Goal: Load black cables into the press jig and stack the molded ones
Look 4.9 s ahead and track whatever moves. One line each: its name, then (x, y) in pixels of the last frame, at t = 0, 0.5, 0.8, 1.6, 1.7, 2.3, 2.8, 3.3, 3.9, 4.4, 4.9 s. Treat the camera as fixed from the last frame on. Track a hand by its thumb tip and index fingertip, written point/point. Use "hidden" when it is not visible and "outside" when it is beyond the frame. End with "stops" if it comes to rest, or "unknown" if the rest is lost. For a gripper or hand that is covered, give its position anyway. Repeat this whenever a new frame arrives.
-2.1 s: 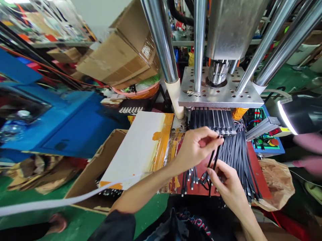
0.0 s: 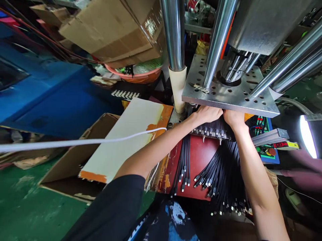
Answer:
pair of flat black cables: hidden hidden hidden (208, 181) (210, 177) (209, 177) (222, 129) (230, 124) stops
left hand: (221, 109)/(219, 111) (185, 153)/(182, 159) (182, 153)/(180, 158) (207, 191)/(207, 184) (214, 180)/(214, 169) (220, 169)/(220, 173) (221, 117)/(221, 120) (222, 142)/(226, 135) (228, 145)/(231, 132) (231, 118)/(228, 112) (203, 170)/(209, 164)
right hand: (226, 105)/(223, 103) (221, 168)/(224, 174) (225, 175)/(226, 180) (207, 186)/(206, 197) (204, 187)/(202, 195) (211, 176)/(210, 178) (228, 157)/(233, 165) (227, 116)/(232, 123) (237, 126)/(231, 120) (233, 117)/(228, 110) (256, 157)/(257, 146)

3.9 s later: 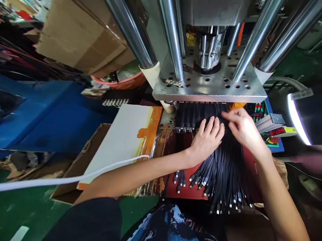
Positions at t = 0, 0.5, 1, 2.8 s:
left hand: (221, 140)/(223, 125) (221, 110)/(219, 104) (190, 172)/(198, 164) (168, 207)/(173, 211)
right hand: (229, 118)/(222, 112) (224, 108)/(220, 101) (252, 149)/(253, 137) (177, 179)/(191, 167)

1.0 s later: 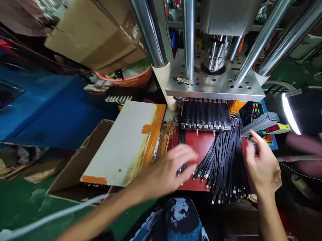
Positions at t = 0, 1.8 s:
left hand: (195, 162)/(201, 157) (170, 200)/(175, 204)
right hand: (249, 144)/(249, 134) (180, 172)/(193, 162)

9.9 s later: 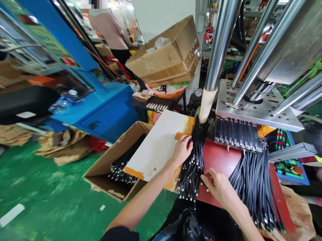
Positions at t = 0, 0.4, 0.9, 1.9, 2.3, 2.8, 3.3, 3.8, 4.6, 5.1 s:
set of molded black cables joined by a runner: hidden hidden hidden (236, 195) (225, 193) (170, 143) (169, 141) stops
pair of flat black cables: hidden hidden hidden hidden hidden hidden hidden (212, 179) (227, 183) (236, 178)
left hand: (191, 141)/(193, 137) (193, 141)/(195, 136) (194, 144)/(194, 136) (258, 231)/outside (227, 236)/outside (162, 155)/(160, 146) (181, 164)/(183, 158) (218, 192)/(222, 197) (235, 179)/(237, 189) (236, 177)/(236, 169)
right hand: (205, 174)/(207, 179) (243, 127)/(242, 123) (247, 130)/(243, 129) outside (240, 193)/(226, 183) (173, 134)/(178, 133) (211, 179)/(210, 182) (225, 191)/(231, 203) (234, 217)/(241, 231) (230, 185)/(225, 189)

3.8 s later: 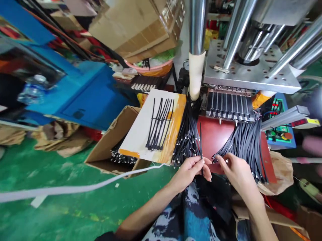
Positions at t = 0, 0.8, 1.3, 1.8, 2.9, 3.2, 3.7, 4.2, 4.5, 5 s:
pair of flat black cables: (202, 151) (220, 150) (229, 143) (228, 146) (214, 97) (214, 96) (213, 99) (214, 98) (214, 98) (216, 99)
left hand: (208, 160)/(212, 165) (223, 148)/(226, 156) (224, 145)/(225, 139) (231, 142)/(227, 144) (207, 112)/(213, 103) (208, 120)/(213, 112) (213, 122)/(216, 113) (218, 113)/(217, 100) (215, 105)/(217, 96) (214, 94)/(213, 94)
right hand: (216, 159)/(221, 168) (223, 178)/(228, 188) (219, 153)/(215, 158) (223, 152)/(220, 157) (211, 101)/(216, 105) (213, 100)/(214, 102) (214, 100)/(217, 100) (224, 105)/(217, 97) (223, 105)/(216, 98) (224, 93)/(217, 91)

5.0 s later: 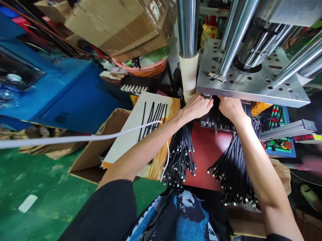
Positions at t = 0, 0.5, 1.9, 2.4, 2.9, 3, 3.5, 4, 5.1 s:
pair of flat black cables: hidden hidden (213, 175) (214, 171) (210, 163) (211, 148) (223, 116) (223, 111) (222, 112)
left hand: (210, 103)/(210, 102) (188, 136)/(184, 140) (220, 164)/(221, 165) (225, 165)/(222, 166) (224, 142)/(220, 145) (219, 123)/(216, 124) (214, 122)/(221, 110) (214, 135)/(223, 125) (224, 103)/(224, 100)
right hand: (222, 102)/(214, 99) (233, 162)/(234, 171) (211, 174)/(210, 181) (213, 170)/(210, 174) (205, 169)/(208, 180) (202, 176)/(203, 187) (221, 105)/(223, 113) (217, 103)/(226, 108) (228, 99)/(224, 94)

